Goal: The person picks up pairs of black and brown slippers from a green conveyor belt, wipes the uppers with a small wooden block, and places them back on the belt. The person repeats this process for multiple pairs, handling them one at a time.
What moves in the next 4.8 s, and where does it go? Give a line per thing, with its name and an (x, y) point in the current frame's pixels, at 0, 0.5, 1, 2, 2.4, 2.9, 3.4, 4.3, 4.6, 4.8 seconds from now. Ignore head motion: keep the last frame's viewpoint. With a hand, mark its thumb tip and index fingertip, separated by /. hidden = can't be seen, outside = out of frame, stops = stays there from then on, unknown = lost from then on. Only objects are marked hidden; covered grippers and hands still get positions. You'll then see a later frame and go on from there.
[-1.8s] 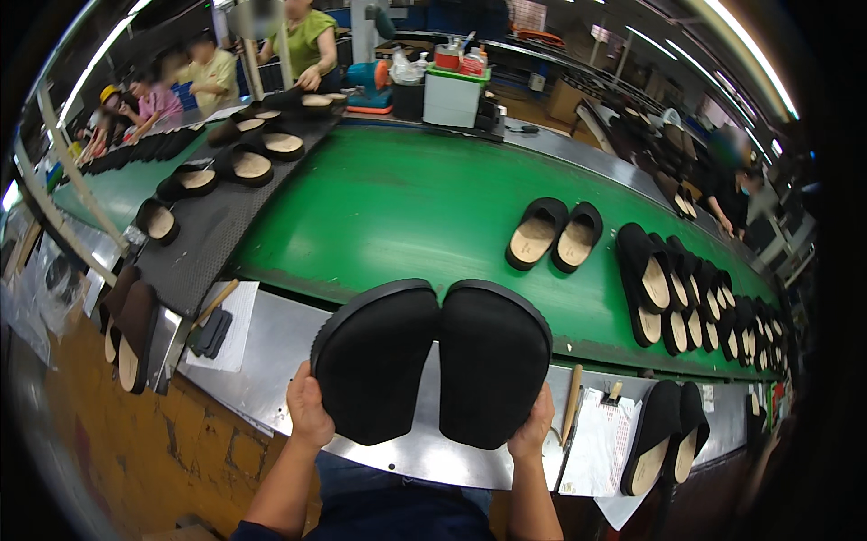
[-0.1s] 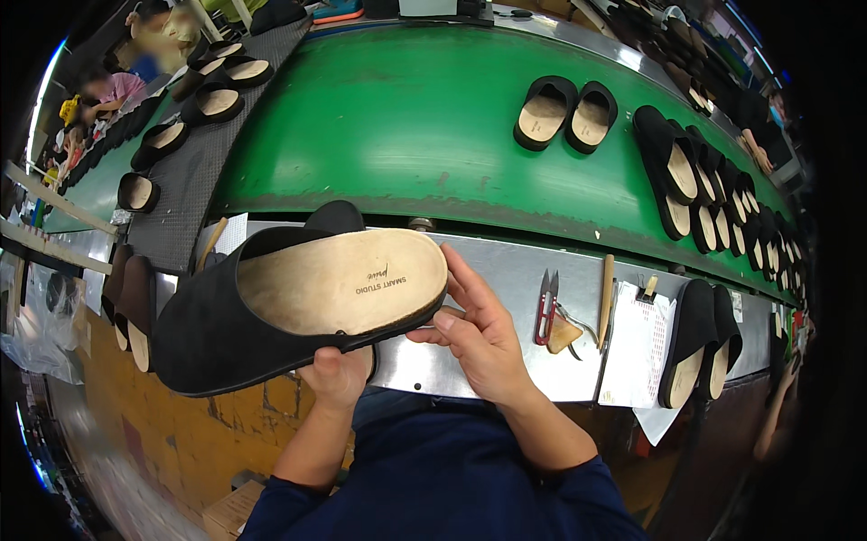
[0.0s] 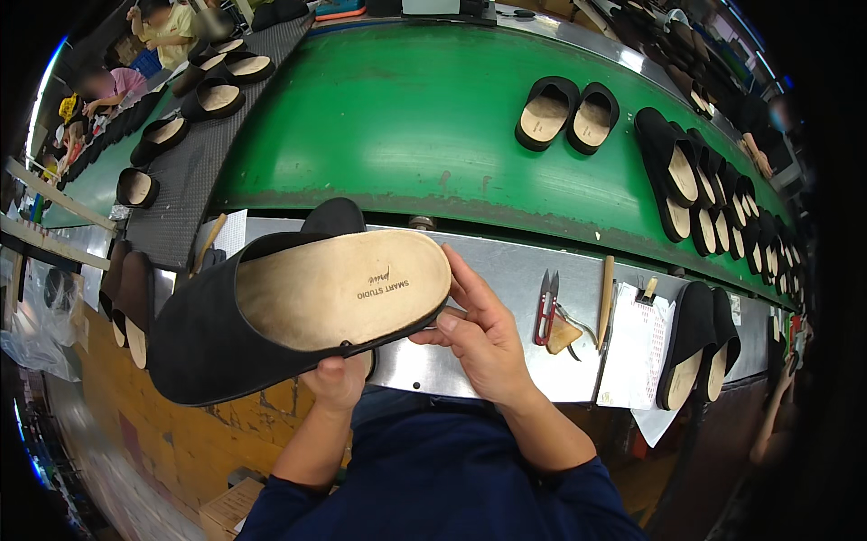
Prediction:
black slipper with tan insole: (336, 227) (336, 227) (348, 273) (200, 98) stops
black slipper with tan insole: (301, 311) (313, 309) (483, 273) (231, 75) stops
black slipper with tan insole: (546, 114) (546, 114) (546, 114) (546, 114) (546, 114) (566, 121) (506, 201) (421, 286) (389, 234) (383, 227)
black slipper with tan insole: (592, 118) (592, 118) (592, 118) (592, 118) (592, 118) (598, 103) (540, 153) (492, 238) (518, 226) (499, 232)
left hand: (332, 363)/(293, 279) (341, 373)/(317, 273) (396, 323)/(370, 307) (167, 301)/(158, 293) (239, 363)/(238, 361) (257, 369)/(264, 364) (209, 342)/(210, 332) (426, 308)/(381, 276) (374, 278)/(377, 240) (349, 264)/(386, 243)
right hand: (438, 317)/(444, 246) (482, 295)/(450, 247) (494, 289)/(502, 260) (452, 296)/(451, 286) (546, 162)/(547, 163) (573, 109)/(591, 107) (543, 188)/(539, 176) (503, 252)/(515, 236) (551, 254)/(537, 227) (555, 245)/(505, 238)

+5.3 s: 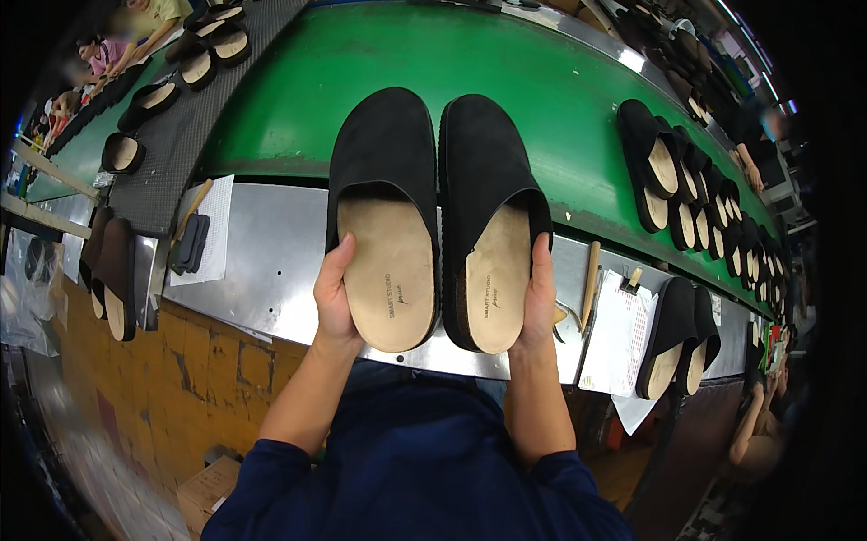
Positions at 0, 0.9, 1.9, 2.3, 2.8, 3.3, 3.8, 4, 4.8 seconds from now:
black slipper with tan insole: (385, 216) (375, 251) (387, 243) (393, 279) (362, 238) (382, 215) (372, 217) (367, 237) (372, 241)
black slipper with tan insole: (490, 220) (475, 246) (502, 240) (503, 284) (509, 243) (499, 213) (493, 217) (485, 238) (444, 218)
left hand: (339, 237)/(387, 219) (319, 250)/(376, 244) (325, 271)/(376, 248) (344, 266)/(396, 255) (282, 275)/(319, 236) (322, 267)/(351, 237) (306, 254)/(340, 233) (322, 244)/(356, 221) (356, 252)/(351, 228)
right hand: (544, 237)/(490, 218) (526, 237)/(491, 221) (547, 264)/(504, 246) (498, 284)/(472, 269) (558, 269)/(522, 252) (548, 268)/(520, 244) (542, 259)/(516, 239) (519, 258)/(488, 246) (427, 280)/(449, 268)

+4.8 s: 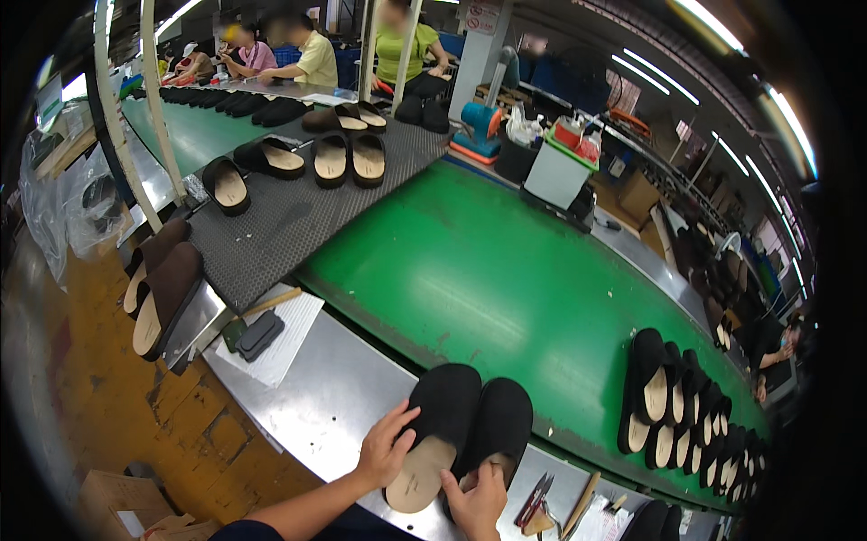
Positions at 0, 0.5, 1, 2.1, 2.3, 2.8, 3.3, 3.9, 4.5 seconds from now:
black slipper with tan insole: (433, 433) (448, 305) (397, 128) hidden hidden hidden hidden hidden hidden
black slipper with tan insole: (496, 436) (490, 282) (416, 129) hidden hidden hidden hidden hidden hidden
black slipper with tan insole: (649, 376) (649, 376) (649, 376) (629, 368) (522, 411) (409, 393) (416, 362) (444, 417) (445, 431)
black slipper with tan insole: (673, 387) (673, 387) (673, 387) (673, 387) (673, 387) (658, 371) (687, 399) (515, 448) (519, 461)
left hand: (412, 432)/(415, 409) (435, 442)/(428, 420) (433, 445)/(433, 425) (421, 432)/(424, 415) (437, 425)/(454, 405) (405, 428)/(430, 418) (391, 402)/(408, 401) (408, 439)/(439, 437) (414, 442)/(443, 433)
right hand: (458, 472)/(477, 468) (495, 296)/(493, 297) (439, 295)/(435, 273) (655, 361)/(656, 359) (537, 432)/(545, 394) (637, 387)/(653, 387) (655, 449)/(661, 433) (522, 469)/(526, 447) (546, 470)/(528, 452)

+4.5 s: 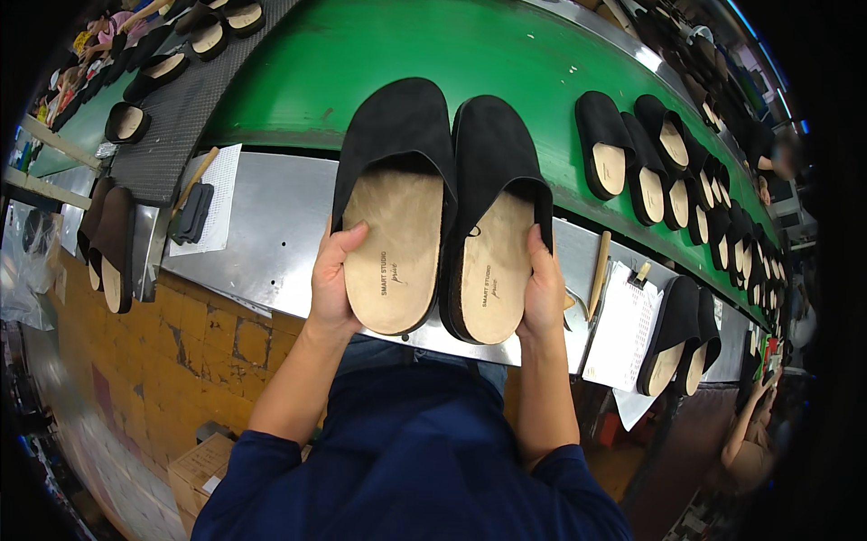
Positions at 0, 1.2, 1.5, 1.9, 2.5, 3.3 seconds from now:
black slipper with tan insole: (394, 206) (405, 229) (391, 247) (377, 218) (374, 204) (337, 213)
black slipper with tan insole: (496, 216) (506, 236) (501, 256) (518, 229) (506, 207) (449, 213)
left hand: (352, 226)/(387, 205) (339, 236)/(380, 220) (349, 239)/(391, 226) (296, 247)/(338, 219) (294, 237)/(330, 210) (422, 230)/(445, 233)
right hand: (539, 226)/(509, 208) (549, 263)/(507, 246) (524, 259)/(485, 246) (566, 268)/(531, 237) (552, 248)/(518, 231) (537, 271)/(551, 256)

